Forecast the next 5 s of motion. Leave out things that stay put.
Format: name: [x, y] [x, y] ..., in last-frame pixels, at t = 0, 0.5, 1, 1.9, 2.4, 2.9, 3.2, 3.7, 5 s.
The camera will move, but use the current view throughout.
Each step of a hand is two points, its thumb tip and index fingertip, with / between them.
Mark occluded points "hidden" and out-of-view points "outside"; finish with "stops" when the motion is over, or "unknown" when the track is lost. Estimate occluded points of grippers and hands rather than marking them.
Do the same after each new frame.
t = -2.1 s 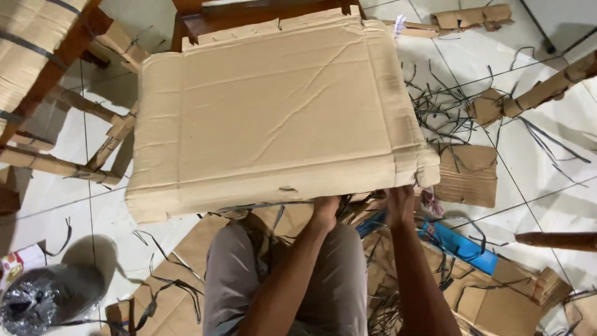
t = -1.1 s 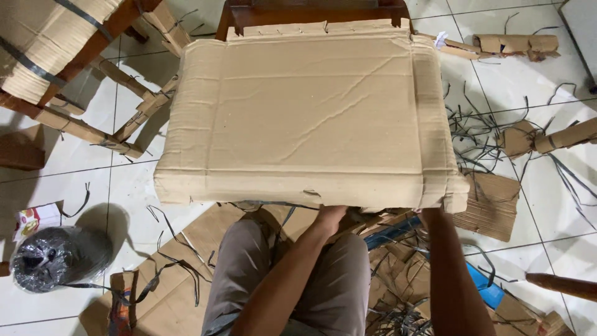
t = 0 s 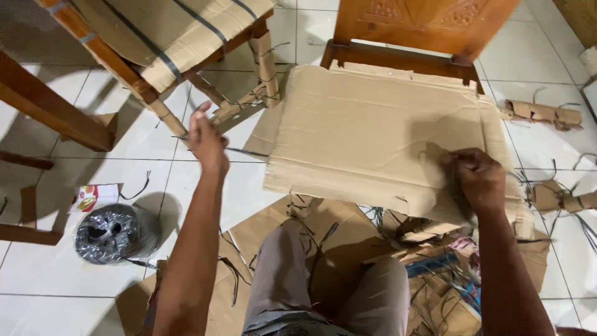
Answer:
black plastic strap: [455, 177] [427, 170] [418, 160] [419, 151] [444, 160] [435, 159] [416, 129] [368, 143] [412, 149]
left hand: [198, 115]/[209, 106] [340, 123]/[350, 124] [371, 130]/[372, 140] [361, 122]/[370, 126] [357, 117]/[365, 123] [357, 113]/[361, 122] [363, 125]/[369, 131] [472, 139]/[470, 141] [523, 179]/[527, 183]
right hand: [452, 161]/[452, 156] [454, 156]/[453, 169] [430, 163]/[431, 164] [446, 152]/[443, 160] [392, 139]/[388, 147] [379, 140]/[380, 143] [424, 140]/[425, 149] [515, 137]/[495, 146] [593, 197]/[562, 183]

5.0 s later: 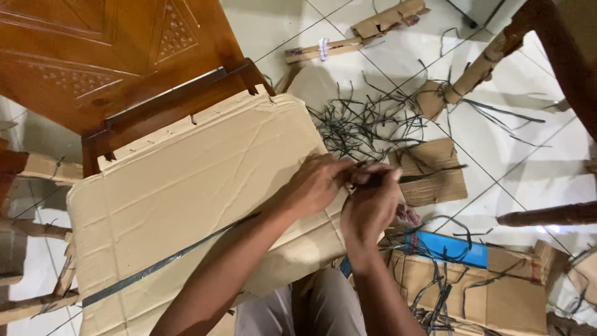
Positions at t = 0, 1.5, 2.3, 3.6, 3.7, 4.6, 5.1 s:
black plastic strap: [201, 243] [198, 250] [201, 253] [199, 245] [198, 244] [187, 248] [202, 248]
left hand: [345, 174]/[353, 175] [339, 169]/[353, 149] [342, 175]/[346, 178] [334, 184]/[341, 177] [335, 181]/[340, 176] [330, 170]/[341, 173] [339, 165]/[328, 197]
right hand: [402, 172]/[369, 172] [354, 171]/[343, 174] [386, 162]/[364, 162] [345, 173]/[350, 174] [342, 183]/[338, 178] [352, 180]/[344, 177] [367, 174]/[367, 183]

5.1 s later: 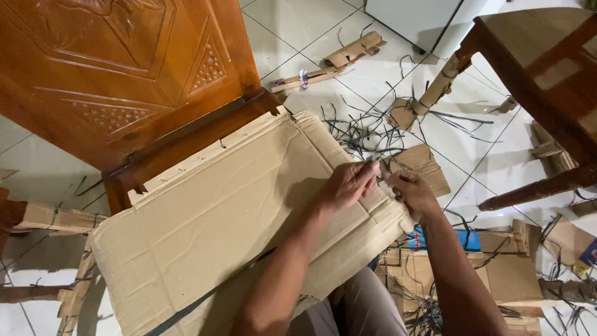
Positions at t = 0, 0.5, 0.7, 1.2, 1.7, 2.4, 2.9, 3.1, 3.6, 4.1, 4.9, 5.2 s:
black plastic strap: [250, 264] [261, 261] [263, 261] [260, 265] [274, 260] [274, 255] [264, 263] [267, 259] [266, 263] [244, 277] [249, 270] [250, 269]
left hand: [378, 162]/[370, 192] [378, 159]/[377, 186] [380, 157]/[378, 185] [376, 168]/[370, 192] [403, 196]/[398, 218] [402, 193]/[400, 225] [388, 186]/[380, 208] [386, 184]/[381, 198] [385, 174]/[374, 200] [367, 196]/[374, 184] [374, 182]/[369, 184] [374, 180]/[370, 183]
right hand: [386, 173]/[388, 181] [395, 153]/[383, 161] [395, 145]/[379, 155] [382, 151]/[380, 158] [356, 151]/[360, 159] [353, 141]/[354, 151] [350, 146]/[357, 157] [353, 147]/[356, 157] [356, 146]/[358, 156] [355, 151]/[359, 159] [385, 142]/[370, 152] [373, 187]/[366, 188]

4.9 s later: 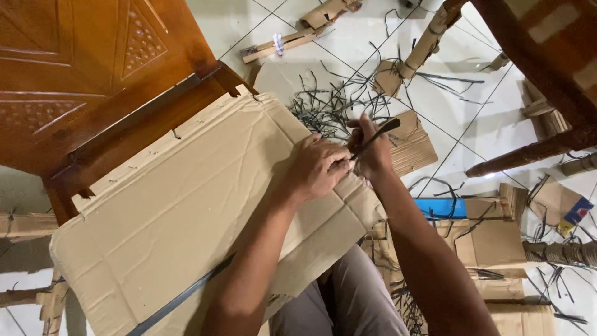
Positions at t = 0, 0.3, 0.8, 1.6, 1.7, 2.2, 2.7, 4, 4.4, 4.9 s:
black plastic strap: [219, 268] [222, 267] [225, 265] [223, 266] [222, 266] [223, 265] [224, 266] [223, 264] [230, 262] [240, 256]
left hand: [349, 163]/[344, 166] [349, 161]/[345, 165] [351, 160]/[346, 147] [345, 166]/[341, 157] [342, 167]/[340, 157] [343, 168]/[343, 151] [344, 168]/[344, 150] [348, 167]/[351, 161] [347, 168]/[349, 166] [348, 169]/[343, 173]
right hand: [363, 116]/[347, 127] [352, 166]/[345, 167] [357, 173]/[359, 170] [356, 158]/[358, 153] [354, 159]/[356, 154] [353, 167]/[347, 156] [356, 168]/[349, 163] [357, 164]/[351, 164] [357, 166]/[352, 169] [354, 163]/[350, 171]

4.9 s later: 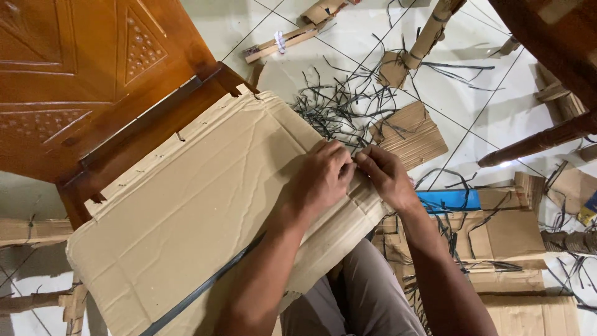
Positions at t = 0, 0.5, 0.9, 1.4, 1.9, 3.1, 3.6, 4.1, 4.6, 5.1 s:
black plastic strap: [243, 254] [237, 258] [237, 258] [243, 256] [242, 256] [230, 235] stops
folded cardboard scrap with blue stripe: hidden hidden [370, 232] [370, 232] [370, 232] [370, 232] [376, 245] [363, 236] [369, 241] [441, 261]
left hand: [350, 163]/[345, 168] [344, 171]/[340, 170] [346, 169]/[341, 169] [347, 169]/[337, 173] [347, 168]/[337, 174] [408, 225]/[409, 206] [374, 278]/[375, 273] [349, 283]/[345, 276] [351, 288]/[342, 267] [398, 314]/[407, 296]
right hand: [357, 158]/[353, 166] [360, 149]/[357, 155] [384, 157]/[382, 164] [385, 114]/[383, 134] [372, 108]/[367, 123] [394, 274]/[385, 281] outside/[466, 335] [476, 332]/[462, 335] outside outside

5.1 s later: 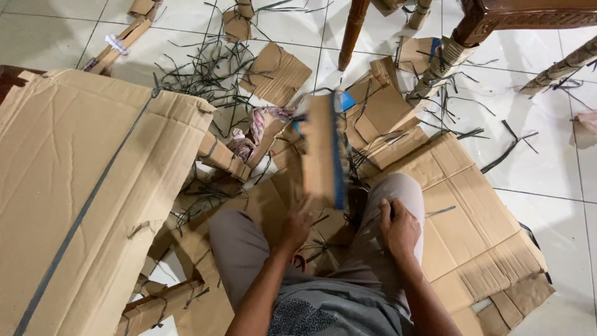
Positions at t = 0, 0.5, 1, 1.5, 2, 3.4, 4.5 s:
folded cardboard scrap with blue stripe: [324, 149] [351, 166] [343, 157] stops
plain rectangular cardboard sheet: [280, 198] [280, 198] [280, 198] [265, 211] [259, 217] [289, 188] [314, 188]
left hand: [313, 211]/[315, 193] [321, 238]/[313, 221] [291, 244]/[291, 238] [282, 250]/[280, 245] [261, 247]/[255, 242] [140, 305]/[137, 319] [230, 252]/[215, 247]
right hand: [384, 201]/[386, 210] [341, 208]/[347, 207] [325, 216]/[320, 212] [309, 204]/[315, 197] [303, 215]/[304, 216] [348, 177]/[350, 179] [386, 139]/[381, 139]

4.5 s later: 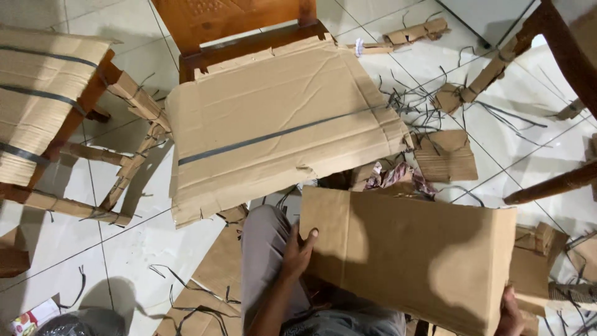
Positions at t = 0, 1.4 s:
plain rectangular cardboard sheet: [406, 257] [319, 263]
left hand: [314, 231]/[304, 217] [228, 279]/[219, 260]

